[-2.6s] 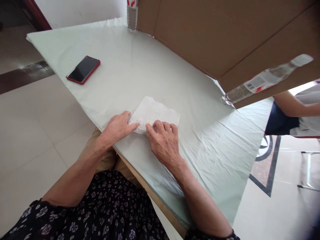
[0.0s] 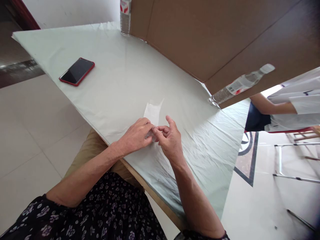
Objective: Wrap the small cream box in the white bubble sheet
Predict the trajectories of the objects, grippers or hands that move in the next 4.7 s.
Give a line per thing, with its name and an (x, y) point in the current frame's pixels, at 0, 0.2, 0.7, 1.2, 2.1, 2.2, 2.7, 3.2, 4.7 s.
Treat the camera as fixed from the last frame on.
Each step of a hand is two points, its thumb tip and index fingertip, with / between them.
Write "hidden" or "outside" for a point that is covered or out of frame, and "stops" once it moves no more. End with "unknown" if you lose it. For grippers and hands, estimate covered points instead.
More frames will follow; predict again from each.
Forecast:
white bubble wrap sheet: (153, 119) (151, 119) (152, 121) (153, 118) (157, 122) (154, 128) (151, 137) (151, 130) (152, 125)
left hand: (150, 134)/(154, 132) (149, 135)/(154, 121) (149, 133)/(152, 124) (150, 132)/(155, 131) (149, 132)/(152, 128) (148, 131)/(150, 126) (146, 139)/(150, 131) (151, 129)/(152, 125) (152, 125)/(150, 113)
right hand: (155, 128)/(165, 115) (155, 134)/(158, 117) (163, 130)/(165, 114) (158, 122)/(160, 110) (155, 118)/(153, 118) (155, 123)/(152, 123) (153, 143)/(149, 132) (155, 128)/(150, 129) (157, 116)/(153, 119)

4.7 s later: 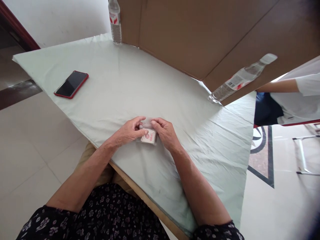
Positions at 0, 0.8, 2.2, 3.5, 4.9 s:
left hand: (148, 132)/(147, 118) (147, 130)/(147, 119) (137, 126)/(142, 113) (133, 123)/(135, 110) (145, 140)/(143, 116)
right hand: (152, 121)/(149, 124) (147, 121)/(147, 123) (145, 140)/(147, 119) (169, 122)/(166, 116) (151, 133)/(151, 125)

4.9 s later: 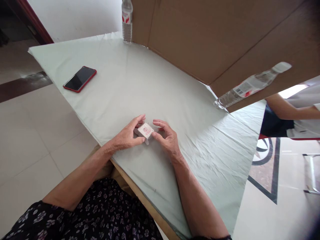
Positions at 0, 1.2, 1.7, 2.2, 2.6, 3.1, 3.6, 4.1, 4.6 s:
white bubble wrap sheet: (145, 132) (149, 124) (154, 123) (154, 123) (156, 121) (155, 121) (154, 125) stops
left hand: (145, 138)/(145, 114) (149, 139)/(146, 111) (148, 132)/(150, 122) (145, 130)/(146, 124) (137, 124)/(136, 126) (137, 120)/(135, 121) (154, 146)/(152, 116) (171, 193)/(170, 144) (171, 195)/(169, 153)
right hand: (151, 132)/(152, 124) (157, 100)/(158, 104) (172, 94)/(170, 97) (159, 120)/(160, 123) (170, 120)/(170, 125) (169, 118)/(170, 125) (170, 132)/(177, 120) (160, 181)/(166, 147) (156, 180)/(161, 151)

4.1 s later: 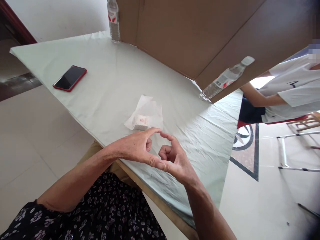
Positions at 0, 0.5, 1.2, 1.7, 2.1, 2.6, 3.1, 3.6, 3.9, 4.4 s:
white bubble wrap sheet: (146, 115) (146, 115) (148, 115) (142, 120) (140, 123) (143, 119) stops
small cream box: (142, 122) (142, 122) (142, 122) (142, 122) (147, 120) (179, 126) stops
left hand: (165, 169)/(163, 132) (164, 169)/(162, 139) (150, 114)/(152, 109) (133, 129)/(131, 128) (133, 140)/(133, 124) (134, 137)/(134, 120) (136, 124)/(135, 114) (133, 129)/(130, 113) (138, 127)/(137, 115) (138, 133)/(137, 116)
right hand: (155, 162)/(159, 135) (151, 159)/(155, 138) (156, 117)/(158, 109) (152, 141)/(151, 140) (146, 125)/(148, 116) (173, 128)/(179, 117) (138, 130)/(144, 113) (137, 130)/(144, 113) (138, 129)/(144, 113) (157, 120)/(160, 109)

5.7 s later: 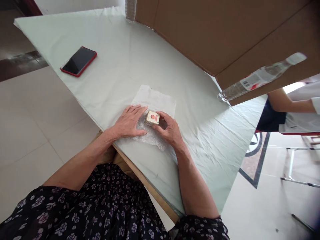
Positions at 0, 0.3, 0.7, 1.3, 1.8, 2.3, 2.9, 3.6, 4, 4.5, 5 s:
white bubble wrap sheet: (151, 117) (151, 117) (151, 117) (155, 109) (156, 109) (156, 111) (154, 109) (151, 110) (152, 109) (154, 109) (156, 109)
small cream box: (153, 119) (152, 119) (152, 119) (155, 118) (156, 117) (155, 122) (151, 122) (143, 121) stops
left hand: (145, 131)/(148, 108) (140, 130)/(140, 107) (132, 135)/(140, 132) (149, 114)/(146, 117) (154, 116)/(151, 118) (154, 116)/(150, 119) (153, 117)/(150, 119) (132, 115)/(133, 105) (134, 116)/(128, 108) (138, 115)/(132, 117) (143, 114)/(140, 114)
right hand: (153, 124)/(154, 113) (152, 124)/(153, 113) (152, 124)/(154, 112) (159, 124)/(161, 117) (160, 119)/(161, 122) (160, 119)/(161, 122) (158, 121)/(154, 121) (152, 125)/(147, 120) (151, 124)/(147, 119) stops

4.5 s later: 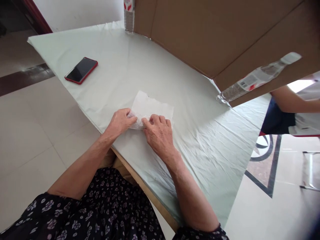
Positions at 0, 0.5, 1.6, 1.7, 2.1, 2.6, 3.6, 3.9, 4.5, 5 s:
white bubble wrap sheet: (151, 111) (153, 111) (158, 119) (158, 119) (158, 117) (156, 115) (153, 114) (151, 113) (153, 114) (155, 111)
small cream box: (141, 123) (140, 124) (152, 126) (152, 126) (153, 127) hidden hidden hidden hidden hidden
left hand: (135, 118)/(130, 119) (140, 116)/(137, 117) (148, 124)/(150, 124) (148, 124)/(149, 124) (148, 124)/(149, 125) (149, 124)/(150, 127) (149, 124)/(153, 113) (148, 124)/(153, 118) (149, 124)/(151, 122) (147, 124)/(150, 125)
right hand: (148, 126)/(144, 122) (148, 126)/(144, 120) (162, 125)/(171, 117) (159, 124)/(170, 113) (160, 126)/(169, 111) (155, 119)/(169, 108) (159, 118)/(159, 104) (156, 117)/(156, 104) (153, 109)/(157, 106) (151, 110)/(152, 108)

